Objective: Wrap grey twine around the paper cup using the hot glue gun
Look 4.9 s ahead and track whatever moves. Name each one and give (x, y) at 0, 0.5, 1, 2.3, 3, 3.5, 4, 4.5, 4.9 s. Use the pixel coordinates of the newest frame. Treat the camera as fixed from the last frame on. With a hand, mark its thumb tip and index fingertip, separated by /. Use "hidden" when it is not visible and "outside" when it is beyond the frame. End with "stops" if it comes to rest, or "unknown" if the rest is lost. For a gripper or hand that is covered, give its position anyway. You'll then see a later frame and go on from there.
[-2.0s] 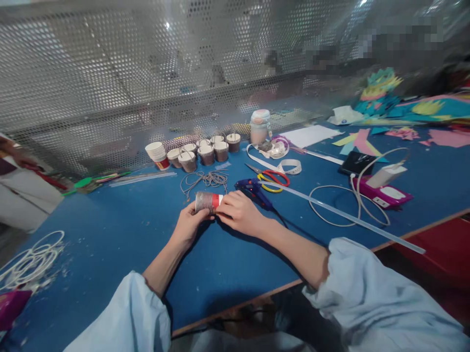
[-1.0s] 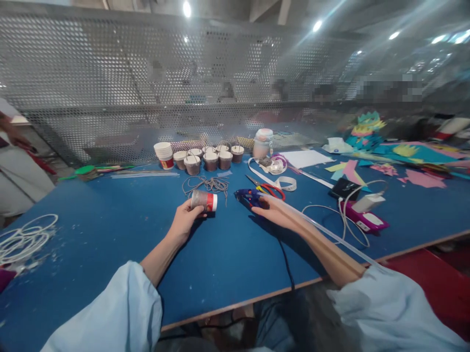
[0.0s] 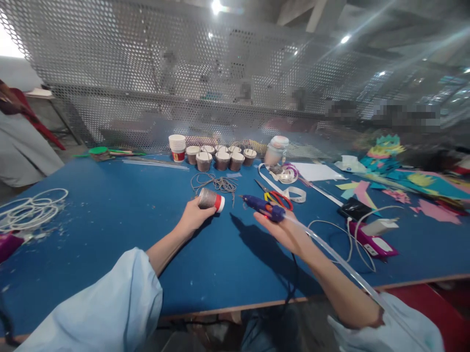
twine-wrapped red and white paper cup: (211, 200) (218, 206) (218, 207) (219, 208) (220, 208) stops
blue hot glue gun with long glue stick: (266, 208) (257, 224) (250, 222) (253, 220) (258, 216) (261, 213) (264, 215) (265, 213) (269, 201)
left hand: (217, 210)/(216, 204) (223, 215)/(221, 209) (224, 217)/(223, 211) (224, 219)/(225, 212) stops
right hand: (257, 214)/(261, 218) (251, 231)/(257, 235) (244, 228)/(251, 234) (246, 226)/(253, 232) (247, 222)/(258, 231) (250, 220)/(262, 229) (252, 223)/(265, 233) (253, 220)/(266, 229) (259, 204)/(259, 212)

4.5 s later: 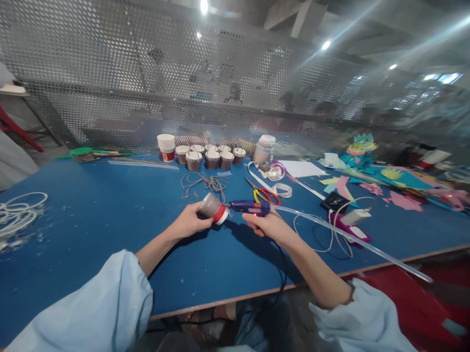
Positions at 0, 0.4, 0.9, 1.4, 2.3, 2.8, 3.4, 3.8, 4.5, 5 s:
twine-wrapped red and white paper cup: (214, 208) (213, 205) (207, 202) (210, 206) (212, 207) (214, 209) stops
blue hot glue gun with long glue stick: (252, 207) (257, 196) (259, 199) stops
left hand: (214, 221)/(218, 214) (214, 219)/(216, 211) (211, 210)/(208, 205) (210, 207)/(211, 204) (212, 216)/(216, 208) (213, 220)/(216, 217) (220, 223)/(216, 219) stops
right hand: (242, 215)/(254, 224) (248, 200)/(249, 208) (252, 201)/(252, 205) (254, 230)/(257, 232) (221, 212)/(221, 214) (226, 209)/(227, 214) stops

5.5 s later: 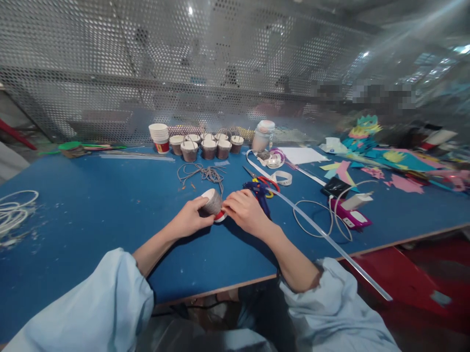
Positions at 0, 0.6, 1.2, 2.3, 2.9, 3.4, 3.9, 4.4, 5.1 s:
twine-wrapped red and white paper cup: (213, 204) (215, 209) (215, 204) (212, 207) (211, 202) (202, 202) (196, 199) (201, 201) (204, 201)
left hand: (214, 216)/(215, 214) (210, 221)/(213, 218) (212, 214)/(213, 211) (203, 201)/(202, 208) (207, 204)/(200, 213) (192, 189)/(187, 205) (189, 182)/(184, 200) (194, 185)/(193, 201) (198, 189)/(200, 199)
right hand: (224, 206)/(224, 209) (225, 209)/(227, 211) (232, 200)/(228, 202) (225, 205)/(226, 208) (221, 204)/(219, 206) (229, 198)/(228, 204) (220, 201)/(218, 206) (214, 201)/(209, 201) (220, 203)/(216, 204)

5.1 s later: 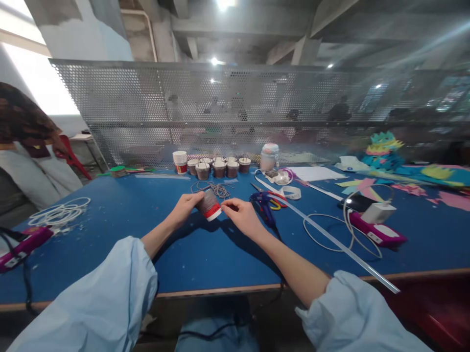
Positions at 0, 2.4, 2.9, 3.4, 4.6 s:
twine-wrapped red and white paper cup: (209, 205) (209, 215) (207, 213) (206, 205) (209, 207)
right hand: (223, 207)/(220, 209) (220, 210)/(220, 213) (234, 203)/(238, 206) (240, 195)/(247, 198) (220, 205)/(216, 210)

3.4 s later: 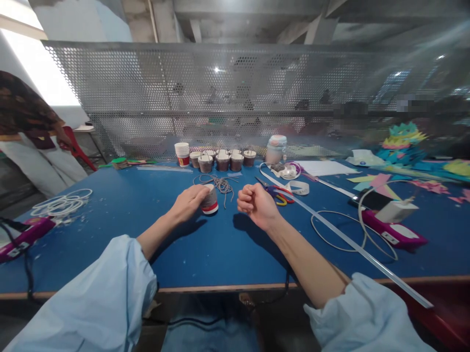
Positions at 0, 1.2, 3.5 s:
left hand: (207, 189)/(210, 197) (213, 194)/(213, 205) (94, 183)/(73, 183)
right hand: (245, 189)/(252, 193) (223, 200)/(219, 205) (230, 199)/(233, 206)

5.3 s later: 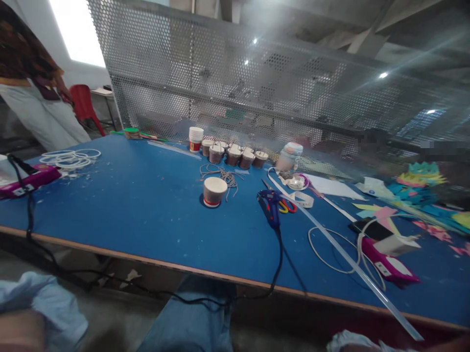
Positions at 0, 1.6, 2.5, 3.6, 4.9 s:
single strand of grey twine: hidden hidden (236, 185) hidden (229, 242)
loose bunch of grey twine: (222, 177) (222, 177) (228, 177) (208, 166) (213, 163)

